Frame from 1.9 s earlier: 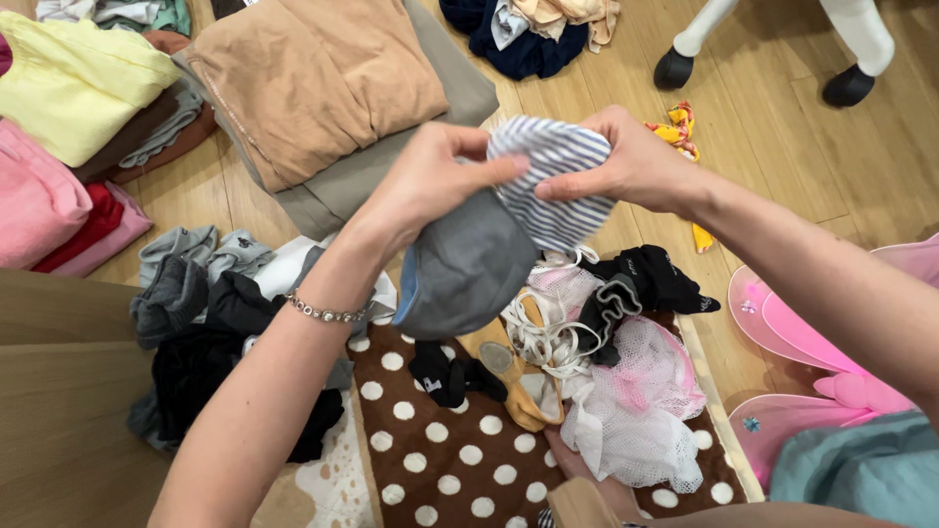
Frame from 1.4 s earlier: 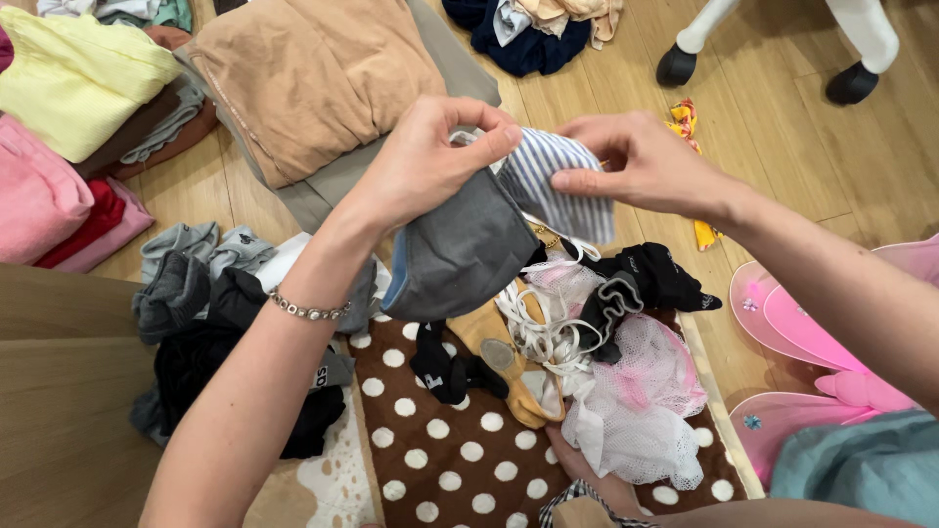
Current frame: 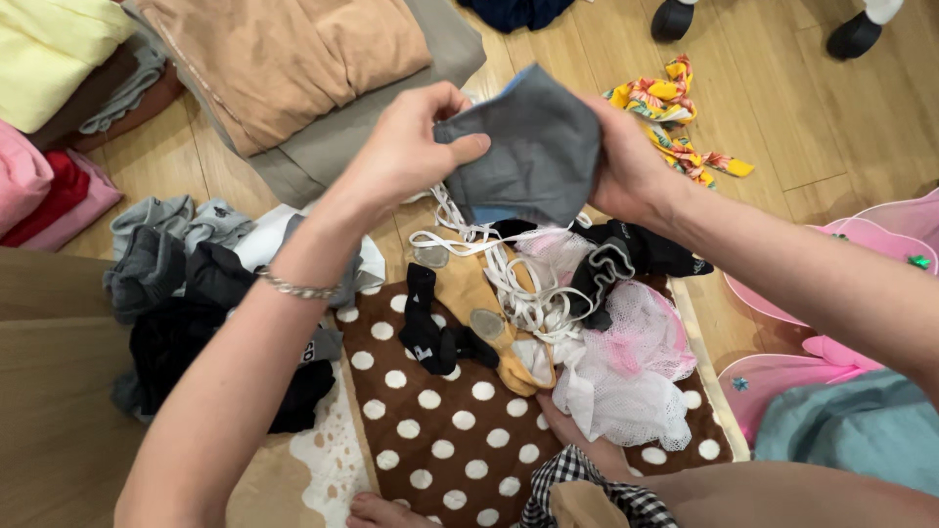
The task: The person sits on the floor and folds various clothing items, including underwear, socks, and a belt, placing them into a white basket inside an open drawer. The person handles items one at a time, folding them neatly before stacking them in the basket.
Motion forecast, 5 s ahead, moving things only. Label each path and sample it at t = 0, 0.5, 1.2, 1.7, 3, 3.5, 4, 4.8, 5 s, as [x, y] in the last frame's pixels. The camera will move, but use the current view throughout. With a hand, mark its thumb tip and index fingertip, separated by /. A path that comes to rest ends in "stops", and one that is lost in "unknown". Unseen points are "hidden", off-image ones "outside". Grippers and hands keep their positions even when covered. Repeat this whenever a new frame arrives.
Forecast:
gray and striped cloth face masks: [525, 154] [493, 185] [416, 146] [404, 150] [406, 271] [385, 325] [295, 298] [330, 312] [385, 389]
black strappy garment: hidden hidden [512, 212] [512, 212] [524, 183] [547, 189] [514, 175] [510, 140] [538, 225]
left hand: [489, 143]/[473, 125] [504, 157]/[491, 155] [409, 129]/[421, 114] [397, 130]/[409, 119] [460, 185]/[481, 206] [471, 262]/[458, 282] [375, 208]/[374, 231] [403, 211]/[408, 232] [496, 340]/[512, 306]
right hand: [574, 85]/[527, 101] [582, 112]/[572, 103] [594, 266]/[584, 212] [582, 317]/[579, 299] [558, 144]/[518, 155] [598, 129]/[581, 123] [621, 113]/[594, 125] [585, 157]/[566, 161] [557, 180]/[531, 185]

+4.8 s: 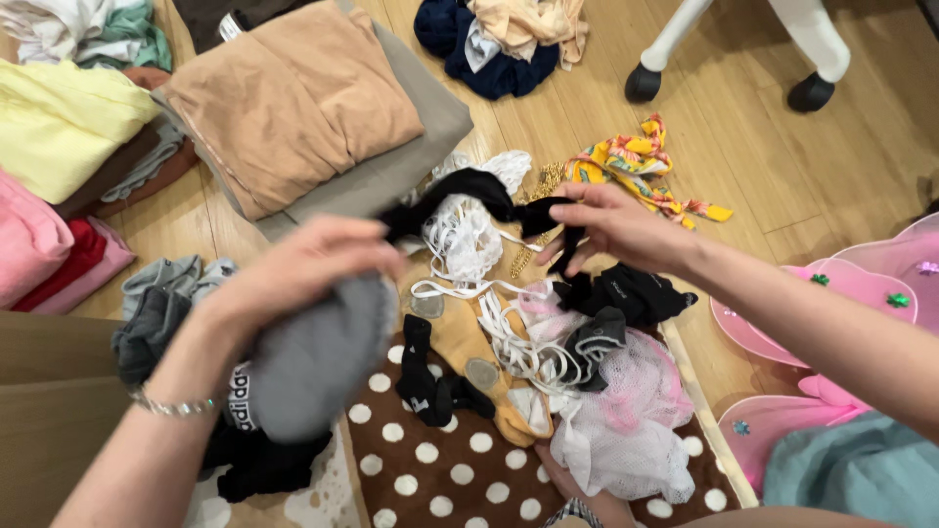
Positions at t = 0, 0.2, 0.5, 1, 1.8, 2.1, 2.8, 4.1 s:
gray and striped cloth face masks: [323, 356] [371, 428] [358, 405] [354, 383] [372, 352] [431, 303] [406, 191] [431, 230]
black strappy garment: [484, 202] [513, 276] [527, 109] [547, 74] stops
yellow floral scarf: [638, 169] [638, 169] [638, 169] [638, 169] [647, 166] [642, 126] [481, 84] [444, 119]
left hand: [390, 265]/[396, 283] [472, 380]/[489, 349] [451, 338]/[483, 301] [444, 317]/[466, 303] [451, 299]/[471, 290] [483, 248]/[491, 137] [420, 1]/[469, 6] [445, 92]/[441, 81]
right hand: [555, 214]/[541, 218] [529, 236]/[508, 239] [565, 30]/[549, 33] [646, 142]/[652, 132] [627, 196]/[628, 209] [606, 93]/[582, 121] [481, 269]/[497, 173] [503, 124]/[502, 107]

